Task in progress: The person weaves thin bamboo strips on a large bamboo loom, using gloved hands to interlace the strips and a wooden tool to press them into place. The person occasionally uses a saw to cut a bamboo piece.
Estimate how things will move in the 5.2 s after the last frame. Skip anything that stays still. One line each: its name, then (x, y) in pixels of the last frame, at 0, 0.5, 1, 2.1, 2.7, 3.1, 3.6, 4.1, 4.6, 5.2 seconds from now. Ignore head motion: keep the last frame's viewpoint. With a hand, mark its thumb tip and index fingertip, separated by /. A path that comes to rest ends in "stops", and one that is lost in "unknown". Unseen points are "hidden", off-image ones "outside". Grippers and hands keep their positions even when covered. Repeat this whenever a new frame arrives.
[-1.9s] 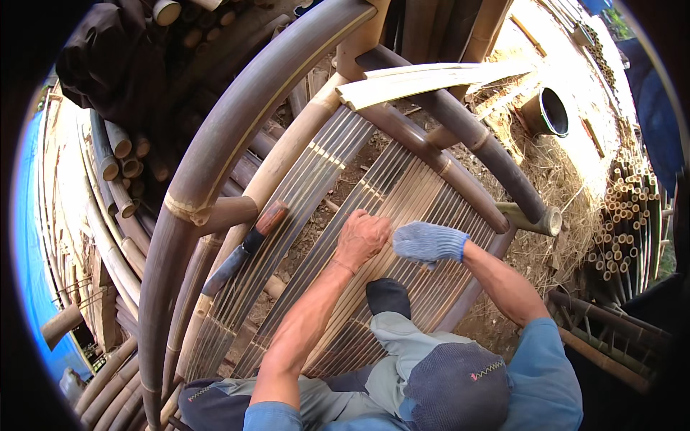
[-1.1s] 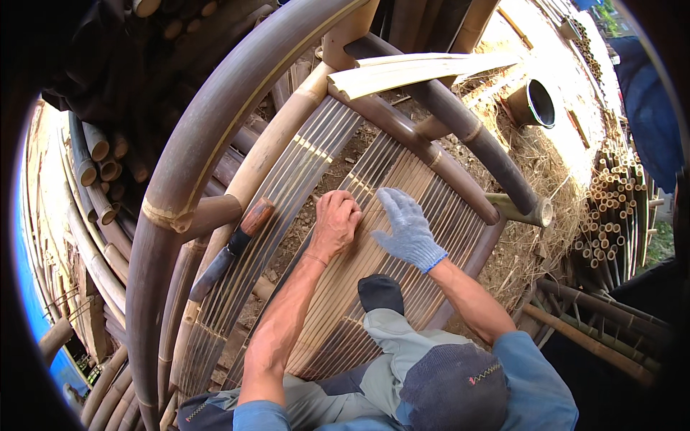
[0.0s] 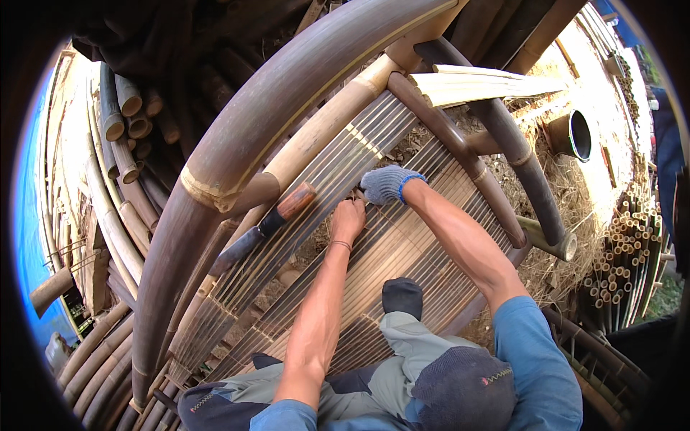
thin reddish-brown binding cord: (359, 194) (393, 217) (477, 228) (377, 207) (380, 195) (375, 230) (382, 215) stops
left hand: (360, 197)/(354, 207) (352, 201)/(360, 205) (363, 205)/(357, 214) (366, 210)/(358, 208) (363, 210)/(363, 214) (366, 210)/(360, 204) (389, 228)/(358, 210) (390, 232)/(359, 218) (263, 287)/(256, 281) (282, 304)/(272, 301)
right hand: (373, 196)/(374, 192) (448, 231)/(442, 242) (648, 271)/(653, 265) (385, 212)/(389, 203) (419, 155)/(421, 176) (384, 262)/(383, 259) (396, 175)/(398, 164) (385, 180)/(391, 186) (394, 151)/(391, 140) (403, 133)/(400, 126)

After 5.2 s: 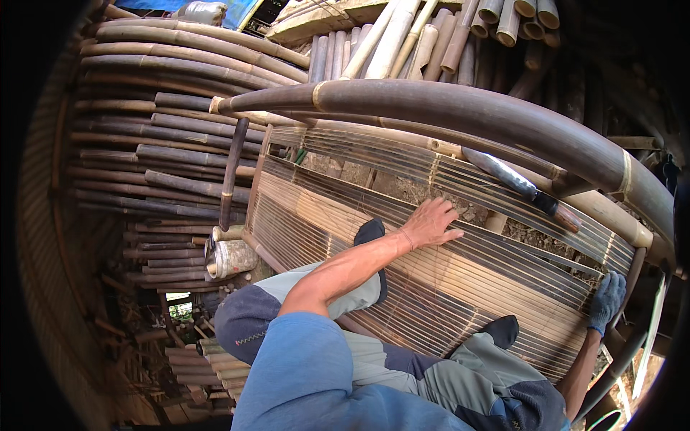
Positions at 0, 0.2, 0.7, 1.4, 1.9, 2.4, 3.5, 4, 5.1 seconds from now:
thin reddish-brown binding cord: (564, 290) (564, 290) (564, 290) (568, 318) (560, 268) (561, 256) (590, 361) (567, 286) (557, 288)
left hand: (457, 231)/(453, 219) (465, 225)/(454, 217) (468, 225)/(467, 217) (562, 350)/(561, 346) (551, 259)/(545, 255) (566, 260)/(558, 258) (573, 247)/(568, 246) (557, 265)/(548, 267) (553, 293)/(555, 265)
right hand: (610, 277)/(613, 272) (608, 274)/(608, 274) (633, 356)/(630, 345) (566, 371)/(624, 342) (613, 288)/(609, 292) (568, 268)/(569, 265) outside unknown

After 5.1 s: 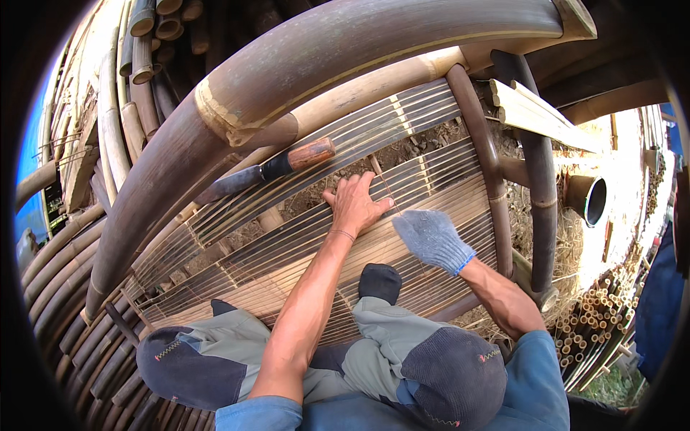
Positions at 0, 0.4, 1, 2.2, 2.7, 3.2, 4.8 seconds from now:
thin reddish-brown binding cord: (389, 199) (400, 205) (387, 217) hidden hidden hidden hidden
thin reddish-brown binding cord: hidden hidden (270, 286) (249, 232) (229, 257) (234, 282) (249, 248)
left hand: (392, 205)/(371, 178) (391, 201)/(369, 171) (254, 277)/(256, 271) (242, 237)/(248, 239) (226, 254)/(231, 253) (216, 249)/(224, 254) (241, 252)/(248, 252)
right hand: (402, 231)/(403, 225) (428, 219)/(434, 229) (406, 256)/(412, 226) (255, 237)/(263, 232) (233, 263)/(223, 248) (271, 353)/(267, 336) (244, 256)/(263, 258)

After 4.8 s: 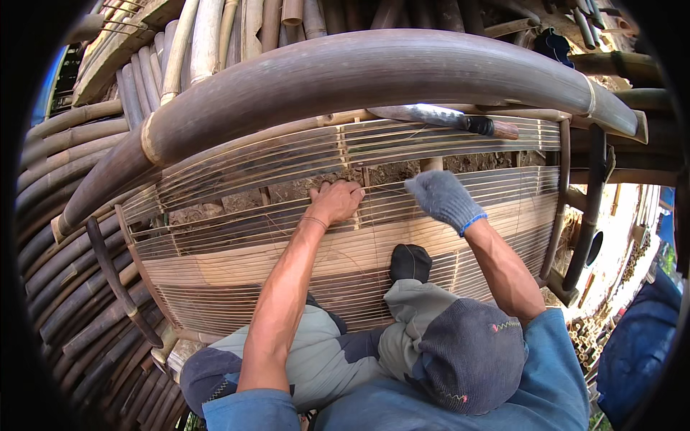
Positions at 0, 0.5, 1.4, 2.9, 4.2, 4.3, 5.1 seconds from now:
thin reddish-brown binding cord: (383, 189) (379, 219) (370, 235) hidden hidden hidden hidden
thin reddish-brown binding cord: hidden hidden (293, 272) (278, 248) (297, 248) (303, 251) (288, 257)
left hand: (361, 191)/(357, 196) (364, 192)/(360, 189) (303, 251)/(307, 243) (268, 217)/(259, 207) (349, 289)/(352, 285) (350, 285)/(354, 280) (276, 254)/(281, 247)
right hand: (403, 191)/(414, 201) (406, 230)/(415, 245) (369, 214)/(370, 195) (283, 262)/(294, 272) (372, 270)/(404, 221) (366, 281)/(394, 235) (292, 281)/(313, 247)

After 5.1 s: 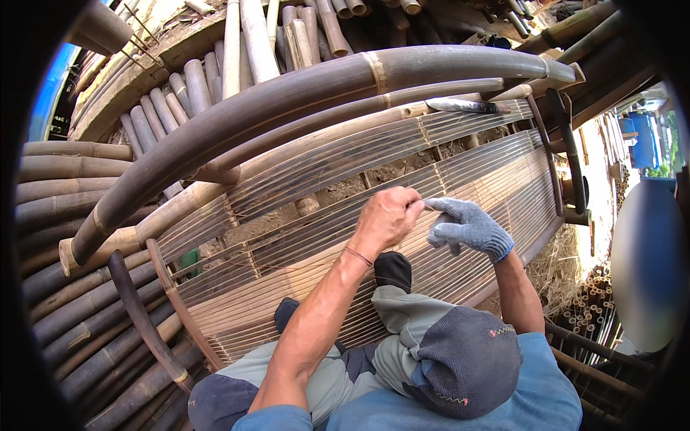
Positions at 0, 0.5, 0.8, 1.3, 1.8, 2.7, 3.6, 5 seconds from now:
thin reddish-brown binding cord: (425, 207) (364, 202) (363, 196) (370, 215) (376, 212) (382, 208) (422, 229) (374, 216)
left hand: (416, 205)/(411, 205) (353, 193)/(347, 201) (359, 190)/(354, 197) (374, 207)/(376, 215) (358, 183)/(354, 184) (363, 204)/(352, 196) (376, 198)/(378, 194) (363, 204)/(359, 199)
right hand: (443, 216)/(439, 196) (385, 180)/(391, 183) (370, 188)/(373, 192) (390, 233)/(389, 226) (528, 366)/(531, 366) (412, 165)/(417, 166) (530, 243)/(532, 248) (390, 229)/(390, 226)

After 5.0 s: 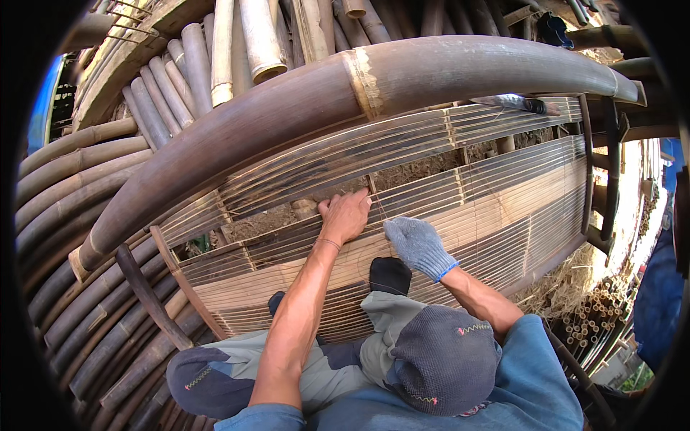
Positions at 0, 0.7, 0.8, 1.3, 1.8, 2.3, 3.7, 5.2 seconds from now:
thin reddish-brown binding cord: (381, 208) (454, 218) (410, 226) (376, 190) (375, 198) (393, 206) (407, 222) (371, 200)
left hand: (367, 201)/(365, 191) (371, 210)/(360, 195) (370, 211)/(359, 193) (370, 218)/(366, 187) (370, 217)/(366, 192) (369, 195)/(369, 188) (398, 234)/(385, 234) (356, 191)/(348, 192)
right hand: (391, 237)/(392, 232) (531, 233)/(547, 231) (492, 214)/(507, 198) (380, 187)/(393, 186) (414, 189)/(408, 182) (412, 224)/(423, 227) (423, 229)/(423, 218) (403, 217)/(412, 206)

